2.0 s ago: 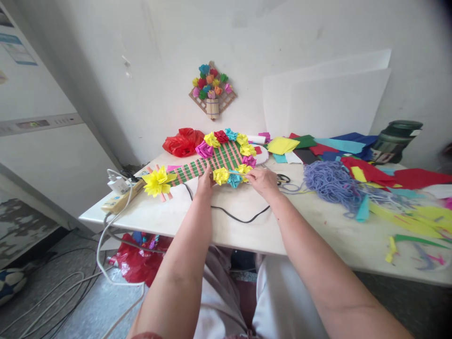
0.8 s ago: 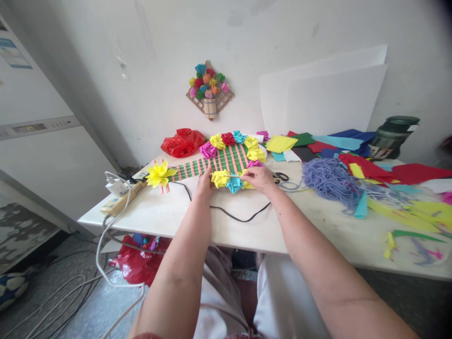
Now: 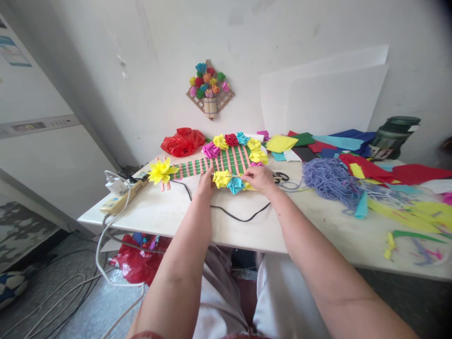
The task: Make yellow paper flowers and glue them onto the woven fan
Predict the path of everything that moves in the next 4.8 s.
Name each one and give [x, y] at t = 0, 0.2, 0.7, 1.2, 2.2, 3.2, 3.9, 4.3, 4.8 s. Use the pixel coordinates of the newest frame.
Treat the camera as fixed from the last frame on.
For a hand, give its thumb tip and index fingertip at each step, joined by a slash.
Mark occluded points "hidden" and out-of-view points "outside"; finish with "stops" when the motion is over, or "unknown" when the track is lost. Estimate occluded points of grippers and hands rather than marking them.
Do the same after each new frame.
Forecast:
woven fan with paper flowers: [218, 163] [217, 163] [217, 162] [215, 161] [217, 161] [219, 162] [211, 159] stops

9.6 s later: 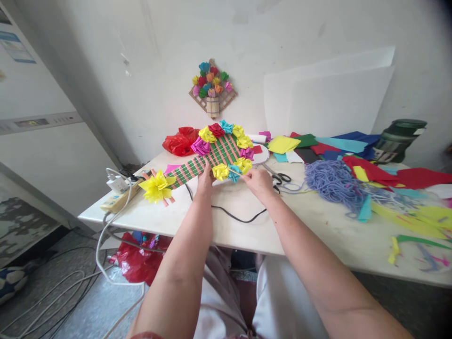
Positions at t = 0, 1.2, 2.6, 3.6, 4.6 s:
right hand: [242, 176]/[245, 179] [243, 175]/[246, 178] [242, 176]/[244, 180] [242, 176]/[245, 178] [249, 169]/[248, 170]

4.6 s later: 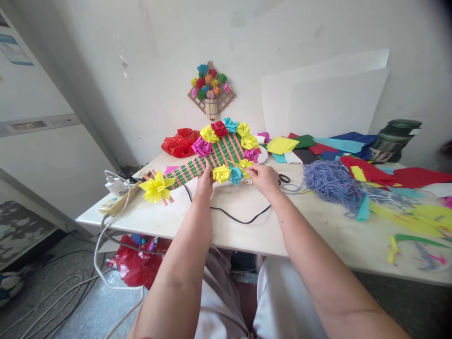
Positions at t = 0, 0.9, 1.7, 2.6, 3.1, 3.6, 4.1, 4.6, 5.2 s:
thin wooden stick: [245, 169] [245, 170] [245, 172] [244, 173] [244, 172] [242, 172] [243, 174] stops

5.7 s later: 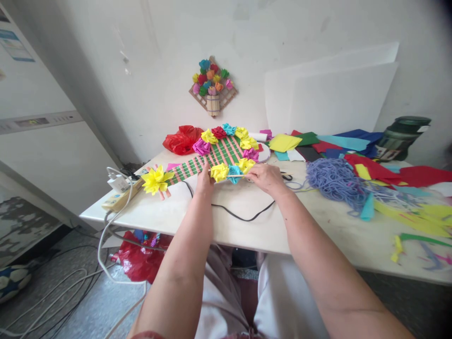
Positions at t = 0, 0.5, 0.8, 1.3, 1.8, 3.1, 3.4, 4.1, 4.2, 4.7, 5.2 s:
thin wooden stick: [245, 175] [245, 175] [245, 175] [245, 175] [245, 175] [248, 177] [270, 179] stops
right hand: [246, 175]/[248, 178] [247, 175]/[249, 177] [247, 175]/[248, 178] [246, 175]/[247, 177] [245, 176]/[247, 178] [240, 177]/[243, 178] [231, 176]/[241, 180] stops

